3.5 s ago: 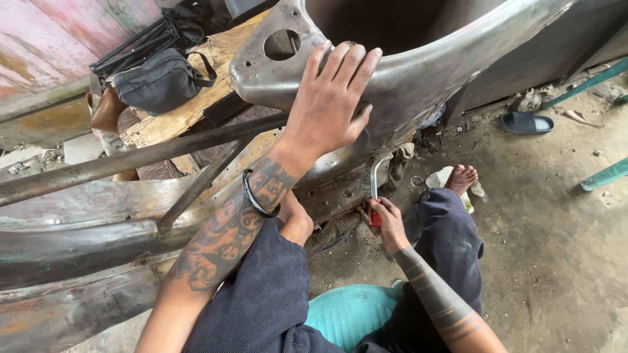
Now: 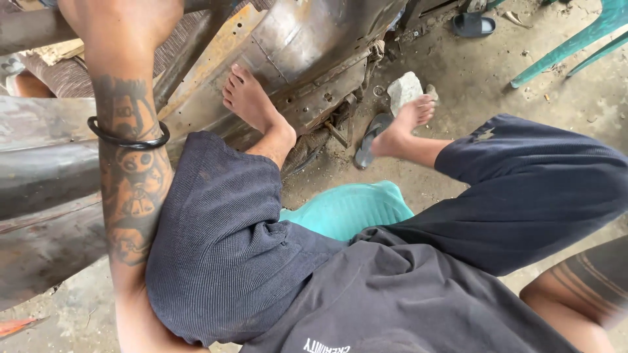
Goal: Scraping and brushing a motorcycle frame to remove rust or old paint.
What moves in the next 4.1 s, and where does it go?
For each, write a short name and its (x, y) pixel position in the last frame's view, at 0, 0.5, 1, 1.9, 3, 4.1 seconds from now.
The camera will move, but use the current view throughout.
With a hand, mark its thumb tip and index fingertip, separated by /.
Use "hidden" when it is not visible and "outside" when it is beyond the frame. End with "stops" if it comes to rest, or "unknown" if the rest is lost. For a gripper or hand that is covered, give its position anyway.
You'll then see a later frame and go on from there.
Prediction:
wire brush with red handle: hidden hidden (519, 88) (423, 101) (382, 74) (360, 75)

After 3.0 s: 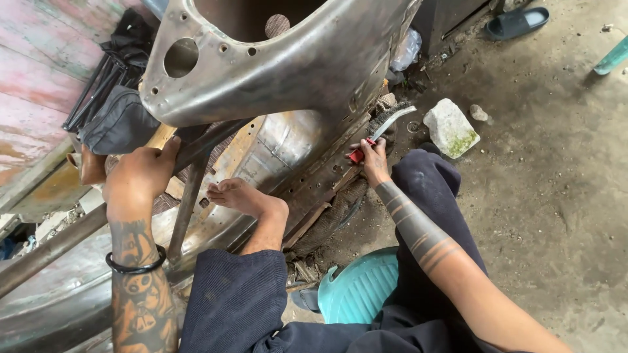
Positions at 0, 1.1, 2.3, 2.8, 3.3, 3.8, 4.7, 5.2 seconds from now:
wire brush with red handle: (381, 132) (359, 139) (354, 148) (353, 145) (353, 150) (351, 147) (348, 156) (344, 154)
left hand: (172, 135)/(167, 177) (175, 133)/(166, 169) (234, 140)/(208, 141) (241, 133)/(216, 132) (240, 132)/(215, 132) (238, 134)/(214, 134) (220, 137)/(213, 137) (218, 141)/(211, 139)
right hand: (363, 139)/(368, 142) (344, 153)/(351, 152) (346, 158)/(349, 160) (343, 155)/(347, 159) (339, 162)/(348, 163) (335, 159)/(343, 162) (331, 167)/(338, 165) (324, 172)/(338, 165)

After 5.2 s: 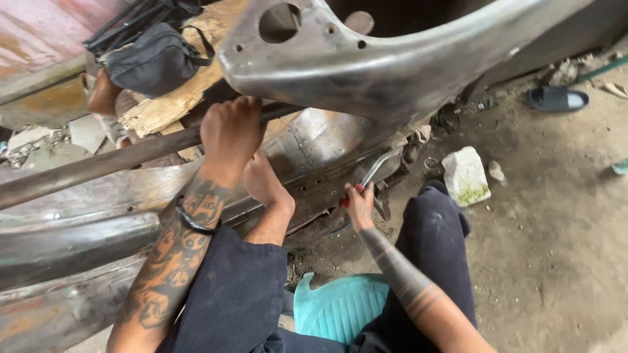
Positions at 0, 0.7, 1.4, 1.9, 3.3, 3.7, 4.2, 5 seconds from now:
wire brush with red handle: (369, 175) (369, 177) (373, 176) (366, 179) (369, 179) (371, 176) (368, 180) (358, 188)
right hand: (345, 186)/(359, 183) (348, 188)/(359, 186) (351, 186)/(359, 186) (346, 192)/(354, 190) (351, 190)/(357, 187) (353, 189)/(358, 187) (352, 190)/(357, 189) (343, 202)/(347, 198)

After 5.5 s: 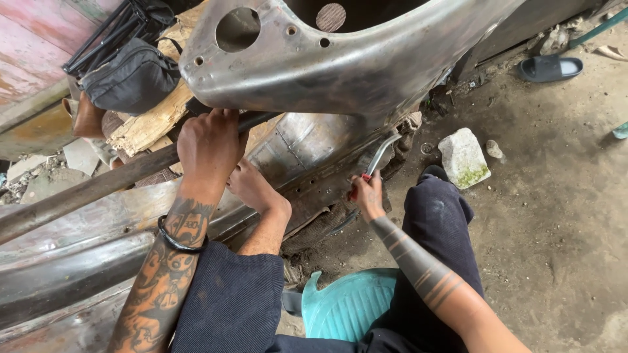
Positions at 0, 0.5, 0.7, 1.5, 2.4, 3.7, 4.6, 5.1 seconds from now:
wire brush with red handle: (373, 166) (359, 175) (368, 167) (364, 173) (363, 173) (365, 172) (374, 165) (370, 170)
right hand: (352, 178)/(359, 176) (343, 190)/(349, 186) (348, 183)/(356, 182) (344, 188)/(354, 185) (343, 188)/(352, 183) (345, 187)/(352, 182) (354, 179)/(360, 175) (351, 184)/(358, 179)

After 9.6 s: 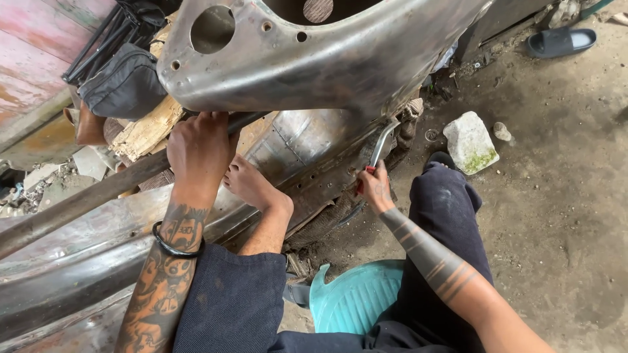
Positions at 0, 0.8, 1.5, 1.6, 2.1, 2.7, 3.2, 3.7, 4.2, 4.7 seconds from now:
wire brush with red handle: (375, 157) (377, 156) (374, 160) (380, 154) (376, 157) (379, 151) (360, 174) (375, 171) (397, 155) (391, 158)
right hand: (359, 176)/(364, 170) (361, 173)/(366, 166) (360, 177)/(364, 170) (364, 170)/(369, 163) (361, 174)/(367, 168) (362, 169)/(368, 164) (345, 194)/(351, 188) (363, 192)/(371, 190) (392, 168)/(389, 173) (384, 172)/(381, 171)

